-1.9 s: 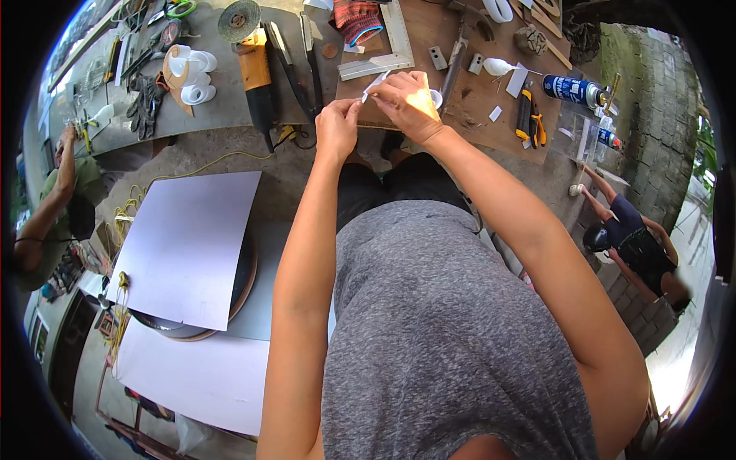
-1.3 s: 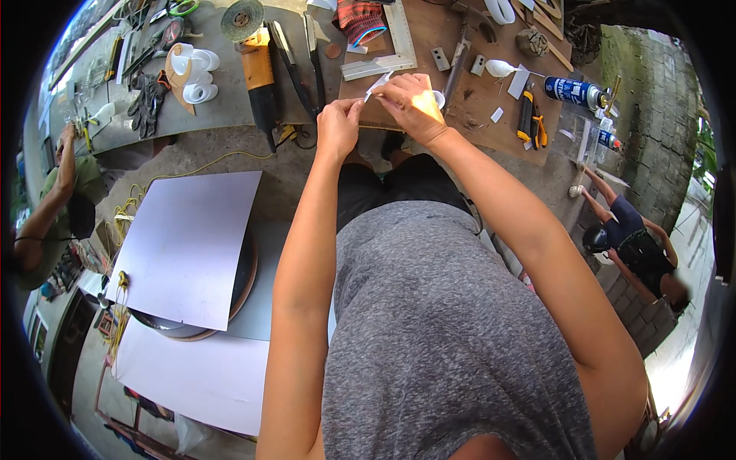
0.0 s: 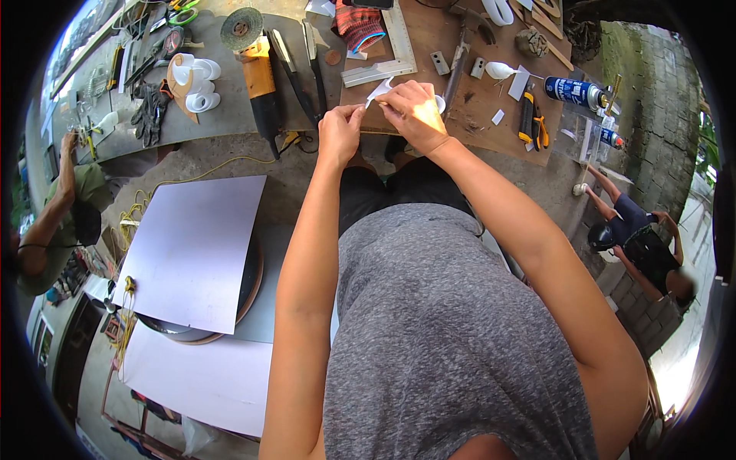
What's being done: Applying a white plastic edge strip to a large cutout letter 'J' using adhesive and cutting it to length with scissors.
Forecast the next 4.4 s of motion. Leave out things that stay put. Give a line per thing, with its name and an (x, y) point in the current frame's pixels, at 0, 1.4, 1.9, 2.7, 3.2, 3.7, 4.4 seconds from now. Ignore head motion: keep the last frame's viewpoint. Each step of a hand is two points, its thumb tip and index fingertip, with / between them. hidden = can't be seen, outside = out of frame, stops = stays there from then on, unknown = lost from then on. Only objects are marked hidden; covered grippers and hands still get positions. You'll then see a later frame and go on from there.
white cutout letter J: (383, 90) (369, 102) (370, 102) (392, 104) (384, 106) (387, 106) (398, 104)
yellow pencil: hidden hidden hidden (494, 139) (501, 122) (496, 111) (496, 111)
short white plastic strip: (519, 83) (519, 83) (519, 83) (519, 83) (519, 83) (516, 83) (578, 79)
right hand: (385, 108)/(382, 101) (379, 102)/(372, 97) (379, 102)/(373, 99) (485, 133)/(482, 145) (491, 117)/(491, 125) (502, 93)/(520, 68) (582, 80)/(589, 79)

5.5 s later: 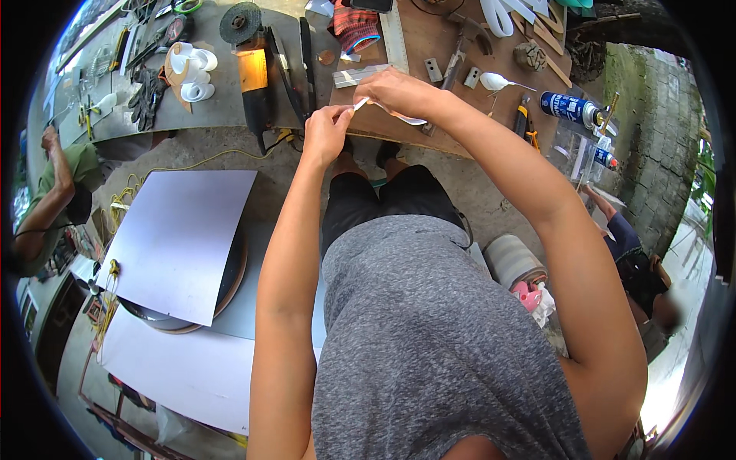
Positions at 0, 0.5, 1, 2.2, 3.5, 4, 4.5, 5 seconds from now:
white cutout letter J: (391, 112) (391, 110) (390, 110) (386, 114) (382, 115) stops

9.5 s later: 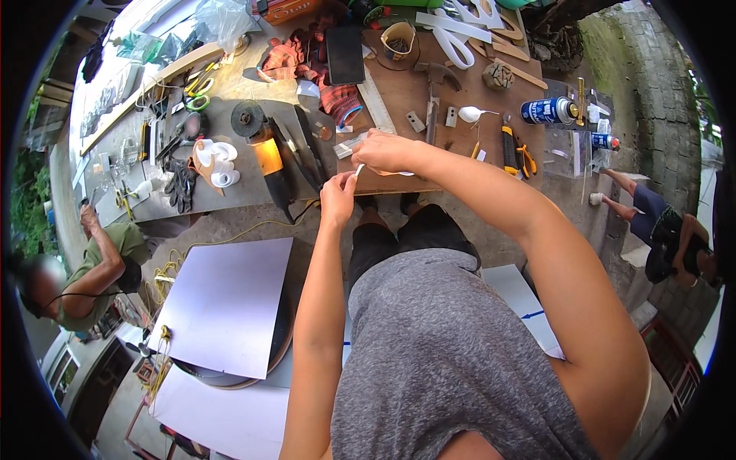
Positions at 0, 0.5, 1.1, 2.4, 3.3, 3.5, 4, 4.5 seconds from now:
white cutout letter J: (386, 172) (386, 173) (374, 160) (363, 169) (386, 164) (381, 164) (354, 151) (362, 151)
short white plastic strip: hidden hidden (372, 155) hidden (406, 157) (437, 200) (471, 235) (463, 219)
left hand: (352, 177)/(352, 175) (353, 176)/(353, 175) (353, 174)/(353, 173) (354, 175)/(353, 173) (350, 173)/(350, 172) (344, 174)/(345, 174) (324, 165)/(324, 164) (331, 164)/(330, 164)
right hand: (368, 164)/(362, 166) (368, 165)/(362, 167) (380, 162)/(371, 153) (370, 165)/(364, 166) (413, 163)/(407, 157) (443, 204)/(440, 200) (470, 234)/(471, 234) (462, 220)/(464, 220)

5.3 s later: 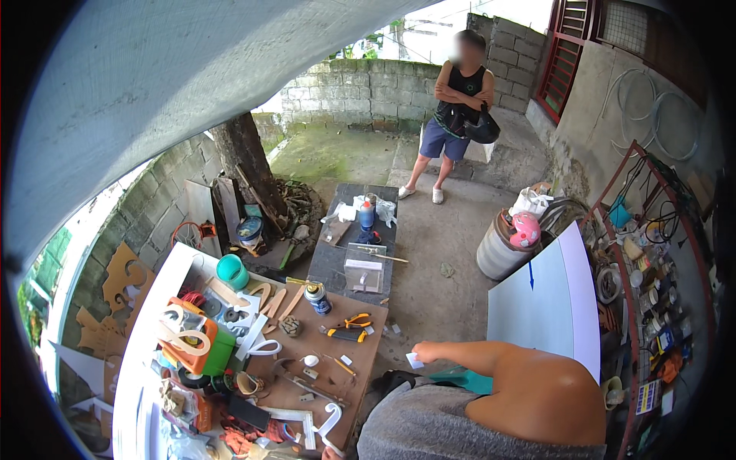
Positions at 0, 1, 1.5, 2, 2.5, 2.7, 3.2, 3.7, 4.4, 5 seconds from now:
white cutout letter J: (329, 424) (336, 425) (340, 416) (341, 416) (341, 414) (341, 414) (341, 416) stops
short white plastic strip: (415, 360) (428, 359) (433, 349) (427, 351) (426, 348) (425, 349) (427, 352) (427, 355) stops
right hand: (413, 361)/(416, 360) (427, 362)/(429, 359) (431, 350)/(434, 349) (426, 350)/(430, 349) (425, 347)/(429, 345) (424, 347)/(427, 345) (426, 351)/(430, 350) (426, 353)/(430, 352) stops

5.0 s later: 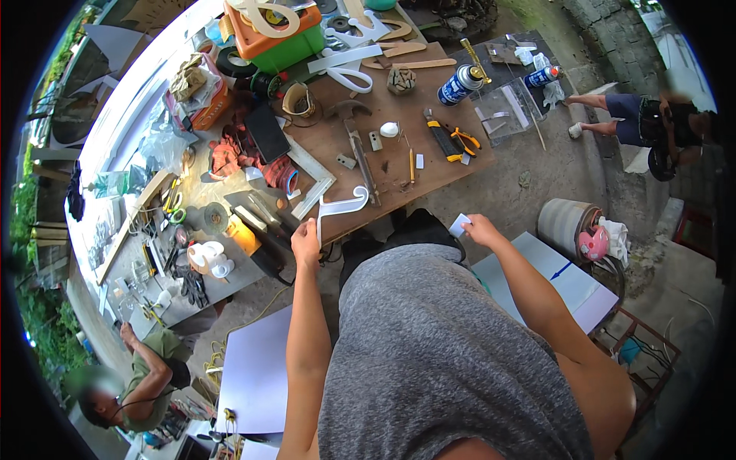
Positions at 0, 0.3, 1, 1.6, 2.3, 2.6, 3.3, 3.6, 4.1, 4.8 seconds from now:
short white plastic strip: (460, 225) (459, 222) (450, 198) (444, 199) (454, 204) (454, 202) (450, 185) (447, 162) (437, 155) (430, 161)
left hand: (310, 218)/(316, 222) (311, 216)/(315, 220) (311, 217)/(313, 220) (312, 219)/(313, 220) (319, 230)/(319, 229) (321, 229)/(321, 229) (324, 231)/(320, 230) (327, 229)/(318, 221) (325, 223)/(316, 211) (336, 216)/(332, 212)
right hand: (461, 224)/(464, 227) (460, 221)/(462, 224) (453, 197)/(455, 200) (447, 198)/(449, 201) (458, 202)/(459, 203) (457, 201)/(459, 201) (454, 184)/(452, 186) (451, 162)/(447, 161) (448, 164)/(449, 161) (451, 200)/(448, 198)

